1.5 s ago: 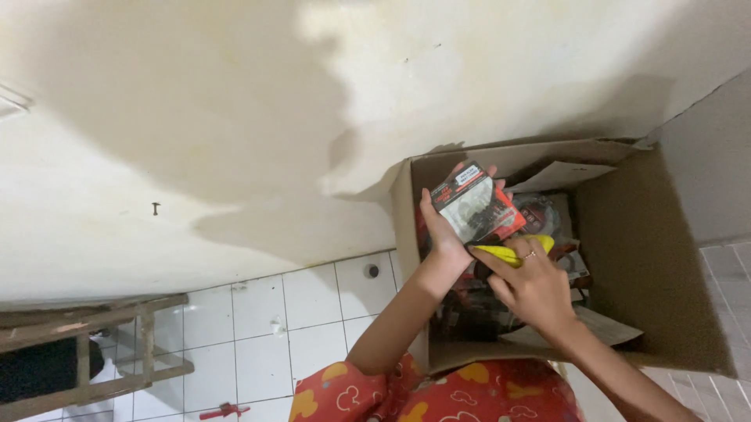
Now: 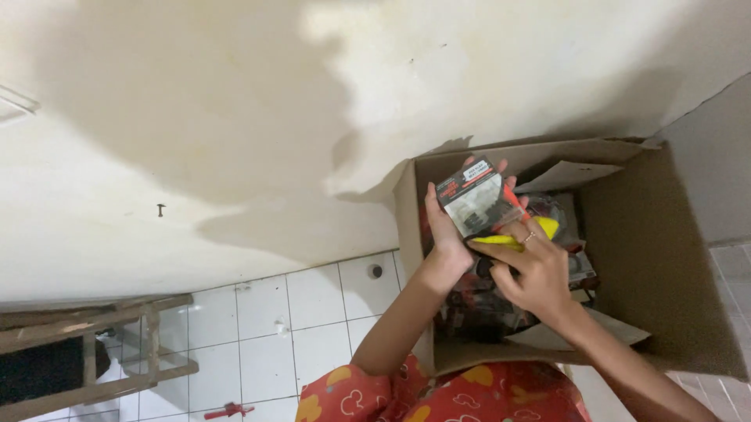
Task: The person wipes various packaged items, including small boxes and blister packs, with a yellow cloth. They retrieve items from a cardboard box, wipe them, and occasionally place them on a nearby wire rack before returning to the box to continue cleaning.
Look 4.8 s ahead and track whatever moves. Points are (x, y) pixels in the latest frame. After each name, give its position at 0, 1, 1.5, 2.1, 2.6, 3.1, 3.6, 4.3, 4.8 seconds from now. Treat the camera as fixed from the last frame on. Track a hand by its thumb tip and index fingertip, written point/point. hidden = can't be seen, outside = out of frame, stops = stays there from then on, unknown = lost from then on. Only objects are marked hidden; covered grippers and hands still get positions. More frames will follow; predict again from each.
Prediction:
small blister pack with white back: (478, 202) (474, 214) (475, 219) (486, 211) (503, 207) (473, 213) (487, 203) (462, 199) (468, 199)
yellow cloth with dark trim: (520, 236) (531, 198) (527, 185) (535, 222) (545, 242) (511, 241) (505, 252) (478, 251) (484, 248)
left hand: (428, 180)/(471, 156) (439, 167)/(476, 163) (449, 181)/(477, 181) (436, 186)/(484, 166) (450, 183)/(461, 179) (428, 191)/(481, 169) (459, 185)/(512, 177) (456, 198)/(491, 177) (464, 187)/(510, 170)
right hand: (490, 254)/(471, 247) (487, 217)/(486, 183) (482, 207)/(479, 179) (516, 236)/(528, 204) (515, 242)/(537, 229) (500, 253)/(501, 218) (465, 267)/(458, 234) (462, 236)/(465, 194) (463, 236)/(471, 194)

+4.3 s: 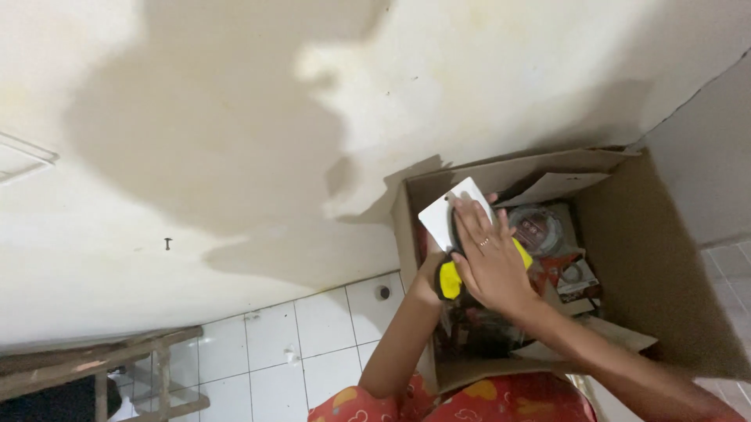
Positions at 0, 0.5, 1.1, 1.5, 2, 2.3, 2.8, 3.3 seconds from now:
small blister pack with white back: (452, 217) (456, 217) (469, 266) (464, 232) (474, 256) (473, 262) (471, 271) (483, 234)
yellow cloth with dark trim: (469, 267) (475, 264) (504, 230) (543, 191) (498, 180) (470, 185) (483, 181) (478, 195)
left hand: (445, 216)/(478, 194) (452, 206)/(495, 187) (427, 241)/(459, 211) (447, 238)/(477, 186) (467, 194)/(493, 170) (467, 200)/(494, 182) (463, 213)/(489, 206) (472, 213)/(499, 215)
right hand: (453, 253)/(453, 212) (454, 254)/(459, 212) (518, 192)/(529, 153) (573, 213)/(603, 220) (450, 251)/(447, 202) (446, 234)/(439, 190) (465, 237)/(451, 197) (492, 234)/(496, 192)

